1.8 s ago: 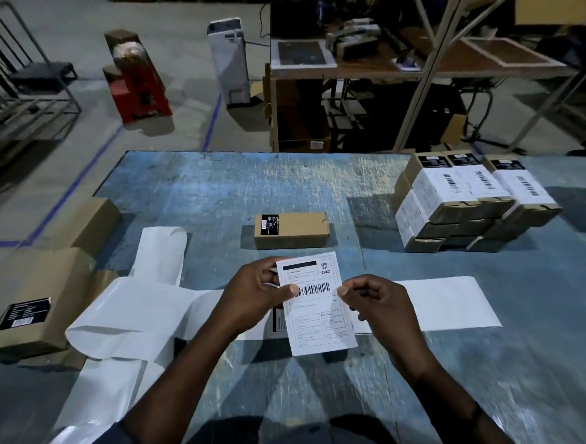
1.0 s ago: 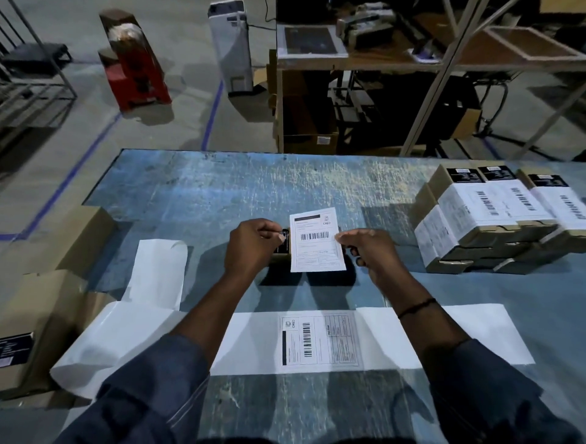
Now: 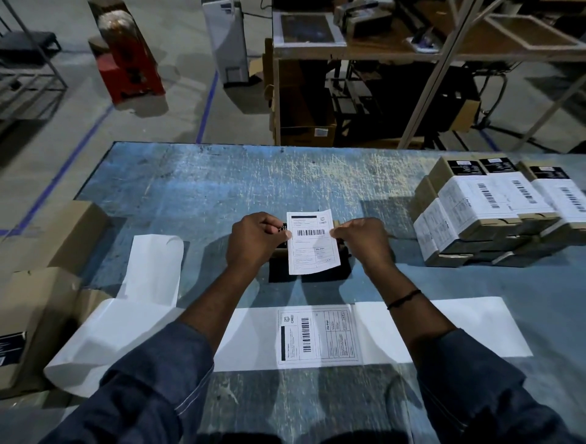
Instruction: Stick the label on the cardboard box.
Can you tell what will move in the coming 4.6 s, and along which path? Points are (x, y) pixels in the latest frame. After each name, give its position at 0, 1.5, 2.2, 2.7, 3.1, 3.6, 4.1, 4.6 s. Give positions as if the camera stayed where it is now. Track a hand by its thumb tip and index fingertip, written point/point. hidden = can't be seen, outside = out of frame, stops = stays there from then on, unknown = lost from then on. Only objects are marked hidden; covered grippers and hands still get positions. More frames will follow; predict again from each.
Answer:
white shipping label: (312, 242) (315, 227) (312, 243) (313, 245) (316, 225) (314, 220) (312, 237) (312, 238)
small cardboard box: (285, 245) (300, 244) (303, 241) (303, 242) (303, 245) (307, 244) (305, 248) (305, 249)
left hand: (289, 233)/(281, 228) (293, 233)/(301, 221) (287, 231)/(291, 221) (271, 256)/(270, 222) (277, 242)/(279, 234) (300, 256)/(297, 223) (298, 254)/(302, 232) (309, 248)/(304, 233)
right hand: (333, 235)/(338, 239) (306, 254)/(304, 226) (322, 226)/(326, 226) (345, 252)/(340, 226) (332, 247)/(332, 229) (328, 233)/(321, 225) (334, 243)/(322, 232) (311, 244)/(319, 237)

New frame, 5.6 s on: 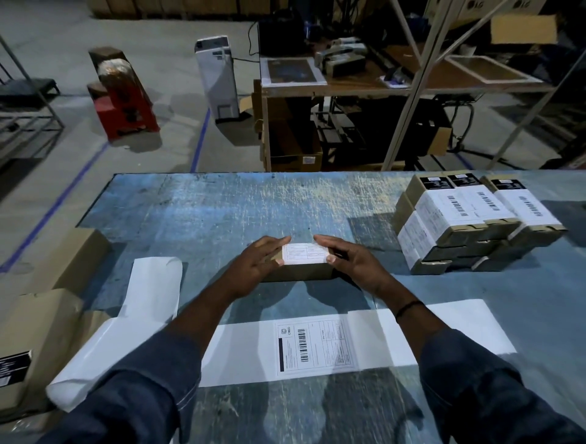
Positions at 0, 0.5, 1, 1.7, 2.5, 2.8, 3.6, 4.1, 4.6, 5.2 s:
white shipping label: (305, 254) (305, 253) (305, 253) (306, 285) (332, 257) (421, 204) (536, 191) (542, 194) stops
small cardboard box: (298, 263) (295, 261) (298, 262) (301, 287) (325, 255) (414, 197) (531, 188) (536, 192) stops
small cardboard box: (33, 348) (33, 348) (33, 348) (33, 348) (33, 348) (33, 348) (33, 348) (33, 348) (33, 348) outside
left hand: (282, 257)/(290, 239) (278, 262)/(278, 248) (283, 259)/(279, 244) (297, 312)/(302, 266) (314, 265)/(335, 224) (387, 208)/(395, 168) (499, 216)/(499, 197) (413, 224)/(406, 205) (217, 301)/(210, 284) (61, 339)/outside
right hand: (328, 258)/(319, 242) (334, 266)/(330, 247) (325, 259)/(326, 240) (308, 307)/(306, 263) (330, 280)/(340, 238) (418, 222)/(444, 186) (535, 199)/(572, 177) (436, 217)/(457, 188) (252, 300)/(256, 273) (65, 324)/(45, 285)

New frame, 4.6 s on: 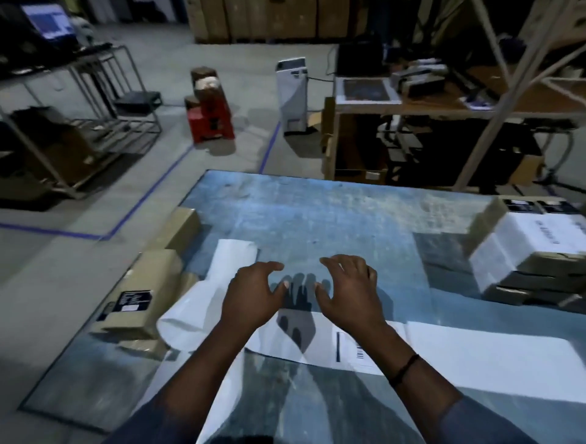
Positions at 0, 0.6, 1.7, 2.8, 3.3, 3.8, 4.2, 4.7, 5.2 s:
white shipping label: (359, 349) (359, 349) (359, 349) (348, 340) (354, 356) (339, 352) (338, 352) (342, 333) (368, 323)
small cardboard box: (142, 293) (136, 277) (362, 261) (354, 260) stops
long white label backing strip: (288, 336) (288, 336) (288, 336) (299, 338) (307, 345) (299, 340) (295, 343) (295, 333) (295, 313)
left hand: (291, 281)/(284, 266) (171, 286)/(124, 267) (355, 280)/(361, 239) (329, 313)/(330, 311) (342, 327)/(341, 329) (327, 314)/(330, 316) (325, 332)/(327, 319) (309, 324)/(313, 312) (271, 315)/(276, 302)
right hand: (318, 286)/(324, 264) (174, 276)/(164, 244) (366, 283)/(374, 245) (341, 331)/(354, 318) (335, 333)/(356, 330) (329, 329)/(341, 326) (330, 329)/(337, 326) (343, 325)/(345, 321) (394, 319)/(394, 315)

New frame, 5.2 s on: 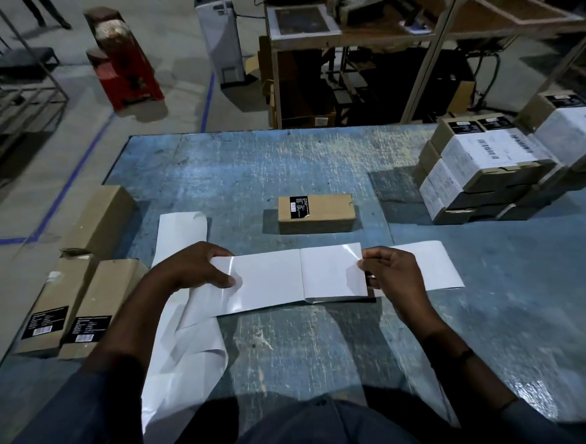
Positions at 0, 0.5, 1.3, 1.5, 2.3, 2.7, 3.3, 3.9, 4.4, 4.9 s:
white shipping label: (335, 271) (387, 257) (326, 259) (338, 262) (340, 242) (337, 212) (331, 211) (331, 214) (331, 215) (328, 223)
long white label backing strip: (256, 280) (264, 263) stops
left hand: (234, 285)/(237, 271) (246, 271)/(243, 220) (327, 272)/(328, 260) (329, 264)/(333, 256) (313, 233)/(311, 229) (291, 195)/(292, 193) (304, 203)/(300, 200) (309, 204)/(301, 200) (307, 205)/(302, 197) (307, 204)/(316, 189)
right hand: (359, 263)/(359, 259) (407, 242)/(399, 216) (357, 248)/(363, 241) (360, 254)/(364, 257) (368, 232)/(368, 233) (356, 203)/(357, 204) (350, 204)/(352, 203) (350, 204)/(353, 204) (351, 205)/(357, 199) (330, 203)/(322, 194)

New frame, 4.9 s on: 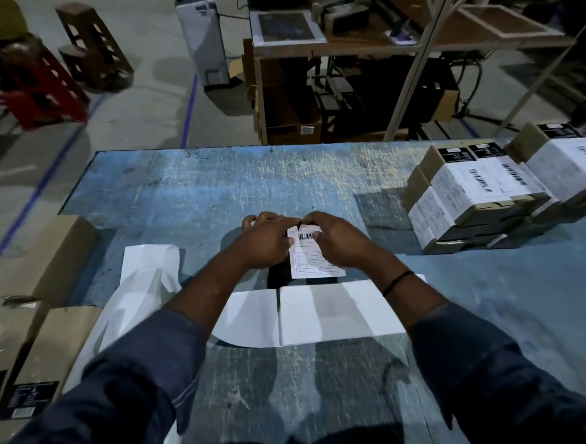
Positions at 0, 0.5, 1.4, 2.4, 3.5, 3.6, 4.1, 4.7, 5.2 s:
white shipping label: (312, 253) (315, 252) (311, 227) (315, 243) stops
left hand: (290, 236)/(300, 217) (286, 239)/(287, 228) (285, 236)/(292, 227) (297, 261)/(301, 237) (309, 254)/(298, 239) (302, 256)/(299, 238) (291, 254)/(289, 229) (310, 247)/(295, 236) (306, 252)/(295, 236)
right hand: (315, 234)/(306, 224) (321, 231)/(343, 239) (325, 249)/(323, 233) (332, 255)/(322, 237) (330, 253)/(323, 238) (332, 255)/(322, 238) (342, 257)/(341, 232) (320, 242)/(325, 230) (320, 252)/(324, 230)

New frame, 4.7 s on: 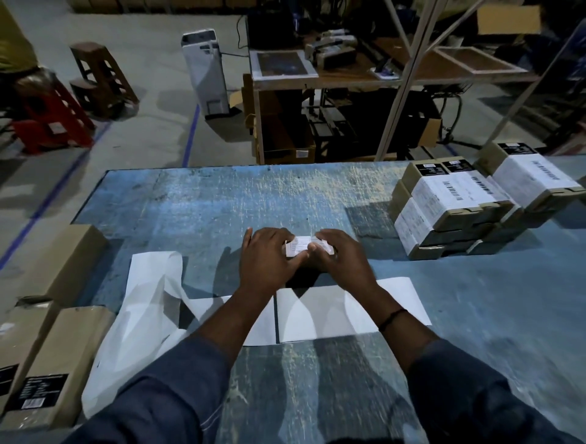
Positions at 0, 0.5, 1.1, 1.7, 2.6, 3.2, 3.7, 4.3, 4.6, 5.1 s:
white shipping label: (309, 245) (309, 245) (309, 246) (310, 259) (308, 260) (388, 194) (497, 162) (507, 165) (513, 175) hidden
small cardboard box: (302, 253) (302, 253) (302, 255) (299, 261) (296, 262) (381, 186) (498, 158) (507, 161) (510, 175) hidden
left hand: (305, 251)/(290, 241) (300, 255)/(290, 241) (285, 254)/(289, 239) (282, 275)/(279, 248) (294, 273)/(288, 259) (352, 222)/(352, 217) (455, 182)/(461, 175) (459, 187)/(461, 182) (357, 218)/(356, 218) (191, 280)/(194, 279)
right hand: (313, 246)/(318, 236) (313, 255)/(317, 235) (333, 256)/(322, 237) (322, 270)/(328, 249) (305, 281)/(310, 238) (374, 207)/(397, 186) (472, 182)/(507, 167) (473, 179)/(505, 169) (380, 217)/(392, 204) (231, 281)/(234, 270)

